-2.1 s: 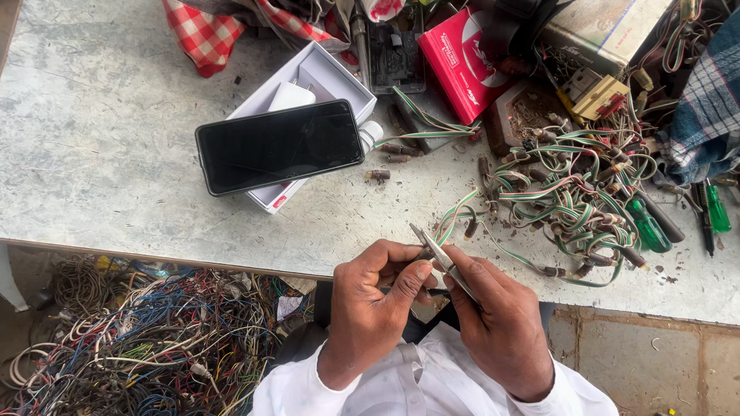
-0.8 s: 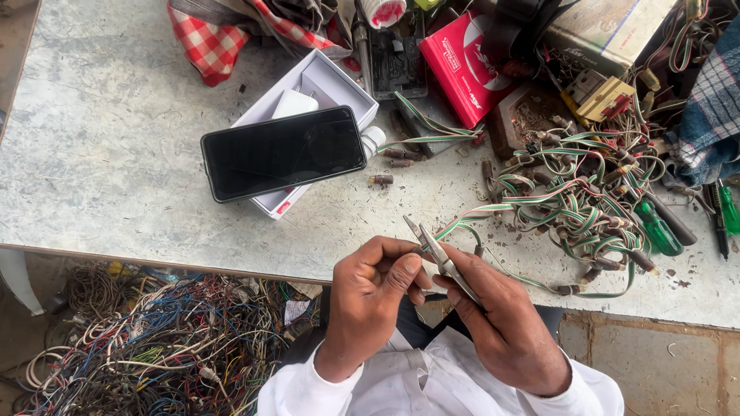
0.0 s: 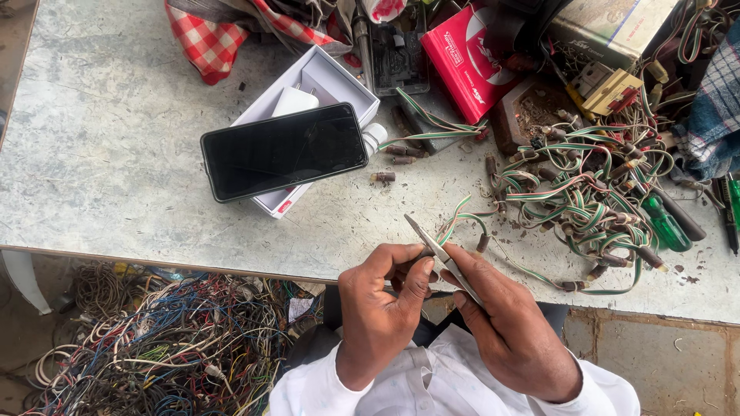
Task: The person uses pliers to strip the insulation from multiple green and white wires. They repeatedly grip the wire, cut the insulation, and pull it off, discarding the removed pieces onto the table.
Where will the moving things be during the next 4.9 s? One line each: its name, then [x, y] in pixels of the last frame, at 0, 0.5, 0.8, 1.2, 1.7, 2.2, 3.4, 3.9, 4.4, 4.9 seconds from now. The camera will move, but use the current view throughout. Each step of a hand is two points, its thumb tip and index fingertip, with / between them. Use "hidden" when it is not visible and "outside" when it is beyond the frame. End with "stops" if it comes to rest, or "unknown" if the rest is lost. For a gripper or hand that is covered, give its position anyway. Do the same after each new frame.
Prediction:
metal long-nose pliers: [442, 254] [441, 255] [441, 251] [449, 253] [479, 218] [519, 243] [538, 285] [546, 293] [550, 296] [539, 291]
tangled green and white wire string with sockets: [578, 194] [580, 197] [574, 195] [578, 195] [571, 193] [582, 186] [609, 195] [617, 200] [614, 199] [587, 197]
small brown bulb socket: [423, 254] [426, 256] [425, 253] [429, 256] [401, 235] [391, 167] stops
small brown bulb socket: hidden hidden hidden hidden hidden hidden [506, 253] [506, 253] [499, 256] [491, 259]
left hand: [431, 263]/[424, 253] [430, 262]/[422, 254] [432, 261]/[423, 252] [438, 268]/[419, 261] [409, 245]/[396, 235] [412, 239]/[407, 198] [457, 228]/[453, 199] [493, 229]/[516, 195] [536, 246]/[532, 237] [494, 247]/[488, 248]
right hand: [457, 298]/[448, 244] [456, 290]/[448, 241] [439, 278]/[439, 258] [444, 284]/[455, 266] [450, 258]/[481, 260] [522, 273]/[500, 267] [549, 314]/[528, 275] [554, 320]/[533, 277] [554, 320]/[534, 285] [526, 314]/[520, 293]

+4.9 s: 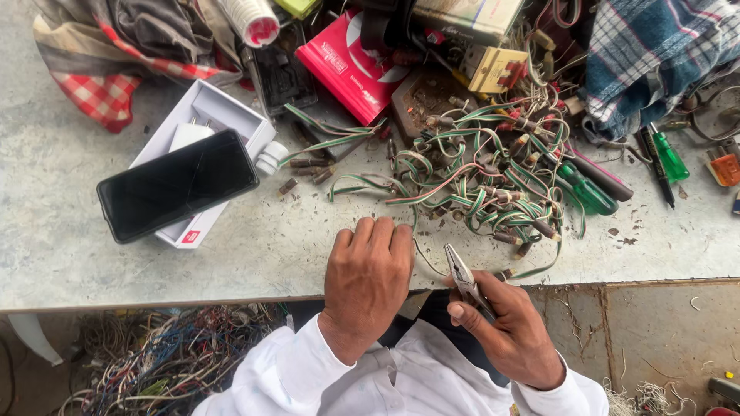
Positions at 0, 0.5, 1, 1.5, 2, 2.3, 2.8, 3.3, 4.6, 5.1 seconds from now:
metal long-nose pliers: [464, 281] [449, 243] [426, 205] [435, 223] [449, 226] [437, 242] [407, 214] [405, 269] [388, 336] [359, 325]
tangled green and white wire string with sockets: [483, 179] [473, 183] [451, 180] [461, 168] [468, 169] [463, 167] [468, 173] [457, 176] stops
small brown bulb socket: [372, 261] [353, 268] [338, 270] [323, 272] [323, 266] [322, 262] [322, 256] [316, 248] [312, 256] [312, 254]
left hand: [404, 244]/[397, 246] [360, 274]/[357, 247] [323, 275]/[326, 260] [342, 270]/[341, 257] [353, 276]/[351, 276] [351, 269]/[348, 267] [333, 259]/[333, 245] [324, 253]/[326, 241] [311, 263]/[324, 248] [311, 262]/[322, 245]
right hand: [450, 306]/[448, 285] [385, 274]/[419, 253] [367, 256]/[401, 229] [373, 263]/[403, 239] [385, 264]/[411, 243] [366, 267]/[398, 260] [381, 252]/[382, 226] [421, 299]/[405, 265] [391, 364]/[376, 281] [350, 368]/[338, 263]

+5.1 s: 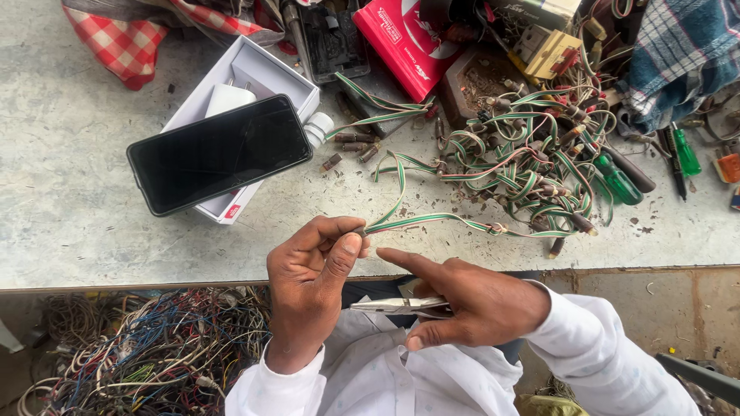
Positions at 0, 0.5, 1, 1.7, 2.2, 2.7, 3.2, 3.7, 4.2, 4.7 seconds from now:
metal long-nose pliers: [405, 306] [465, 257] [453, 261] [420, 266] [427, 252] [434, 252] [424, 251] [421, 248] [429, 255] [429, 242]
tangled green and white wire string with sockets: [520, 164] [516, 162] [511, 159] [513, 164] [510, 157] [508, 157] [510, 160] [503, 159] [504, 158] [514, 156]
small brown bulb socket: [358, 233] [356, 233] [364, 236] [377, 238] [407, 249] [419, 258] [410, 252] [413, 256] stops
left hand: [357, 242]/[362, 225] [356, 241]/[360, 225] [363, 247]/[362, 231] [374, 249]/[371, 234] [404, 261]/[399, 247] [416, 271]/[412, 256] [407, 260]/[400, 251] [412, 267]/[407, 251] [417, 276]/[402, 264] [421, 274]/[397, 266]
right hand: [404, 349]/[374, 244] [442, 285]/[468, 210] [457, 292]/[446, 245] [431, 295]/[412, 250] [432, 282]/[426, 244] [433, 284]/[420, 244] [430, 281]/[432, 234] [427, 280]/[418, 235] [431, 270]/[424, 241] [423, 270]/[428, 253]

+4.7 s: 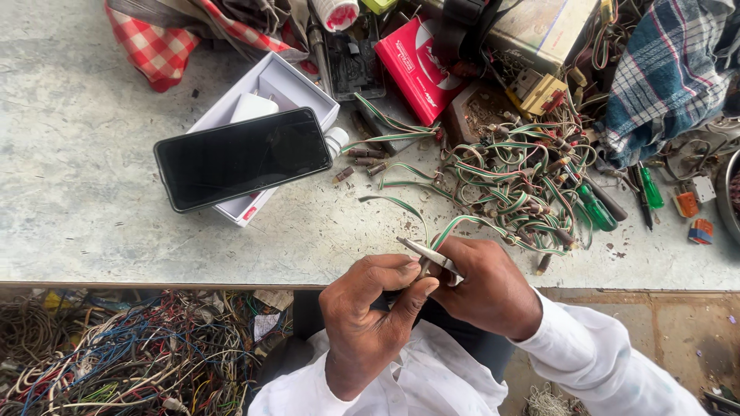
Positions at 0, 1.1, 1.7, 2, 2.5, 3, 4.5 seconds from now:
metal long-nose pliers: [435, 258] [473, 291] [466, 243] [469, 260] [513, 354] [551, 315] [436, 304]
small brown bulb socket: [425, 270] [361, 178] stops
small brown bulb socket: hidden [561, 262] [561, 262] [561, 262] [561, 262] [518, 273] [440, 248]
short green and white wire piece: [395, 205] [430, 256] [366, 222] [361, 204] [345, 207] stops
left hand: [435, 283]/[413, 275] [430, 287]/[432, 242] [357, 238]/[355, 225] [353, 246]/[338, 189] [446, 301]/[473, 284] [483, 284]/[489, 272] [421, 255]/[420, 242]
right hand: [428, 284]/[434, 268] [451, 346]/[481, 327] [466, 267]/[448, 248] [472, 285]/[440, 264] [517, 373]/[485, 360] [529, 327]/[520, 315] [428, 318]/[408, 310]

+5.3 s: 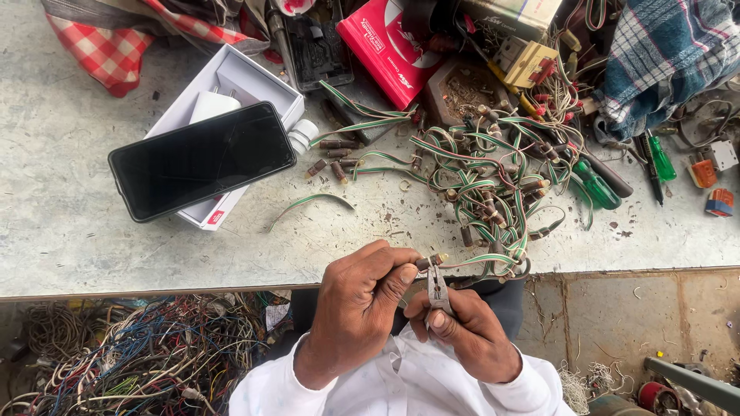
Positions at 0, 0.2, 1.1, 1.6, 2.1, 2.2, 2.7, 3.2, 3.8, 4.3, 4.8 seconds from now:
metal long-nose pliers: [439, 296] [440, 298] [530, 284] [691, 190] [656, 215] [600, 286] [504, 247] [473, 261] [468, 263] [471, 267] [479, 264]
tangled green and white wire string with sockets: [491, 183] [493, 183] [489, 185] [521, 191] [509, 181] [502, 181] [508, 182] [509, 184] [499, 171] [493, 167] [518, 177]
small brown bulb socket: [430, 261] [432, 267] [398, 244] [431, 260] [401, 250] [395, 248] [401, 261] [385, 252] hidden hidden [378, 265]
left hand: [413, 267]/[417, 261] [419, 273]/[423, 269] [399, 250]/[391, 239] [412, 263]/[407, 249] [401, 259]/[401, 244] [401, 253]/[397, 242] [401, 262]/[402, 250] [380, 255]/[375, 244] [405, 264]/[422, 253] [416, 261]/[423, 288] [400, 247]/[390, 259]
right hand: [433, 315]/[414, 318] [441, 324]/[434, 333] [542, 314]/[515, 336] [682, 194]/[669, 210] [637, 255]/[618, 208] [571, 322]/[548, 250] [449, 255]/[454, 248] [427, 270]/[446, 238] [447, 261]/[442, 229] [464, 265]/[455, 234] [482, 276]/[455, 284]

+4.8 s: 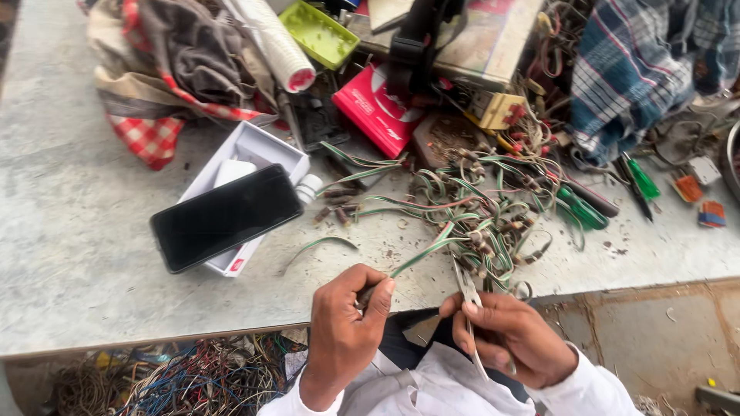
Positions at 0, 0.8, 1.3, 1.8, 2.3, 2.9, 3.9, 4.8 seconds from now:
metal long-nose pliers: [469, 294] [480, 337] [447, 260] [451, 258] [465, 294] [463, 308] [443, 309] [441, 309]
tangled green and white wire string with sockets: [480, 210] [495, 198] [485, 201] [485, 201] [477, 202] [482, 205] [474, 206] [474, 206]
small brown bulb socket: [368, 295] [369, 290] [402, 295] [409, 300] [395, 290] [402, 285] [422, 300] [425, 307]
left hand: [391, 281]/[383, 293] [388, 277]/[386, 287] [416, 300]/[416, 292] [416, 304]/[414, 291] [402, 291]/[413, 291] [399, 289]/[409, 286] [421, 305]/[418, 309] [430, 315]/[420, 314]
right hand: [473, 304]/[450, 314] [473, 365]/[453, 347] [421, 290]/[429, 287] [426, 282]/[439, 274] [467, 334]/[460, 287] [462, 342]/[438, 325] [444, 335]/[431, 307] [440, 332]/[436, 304]

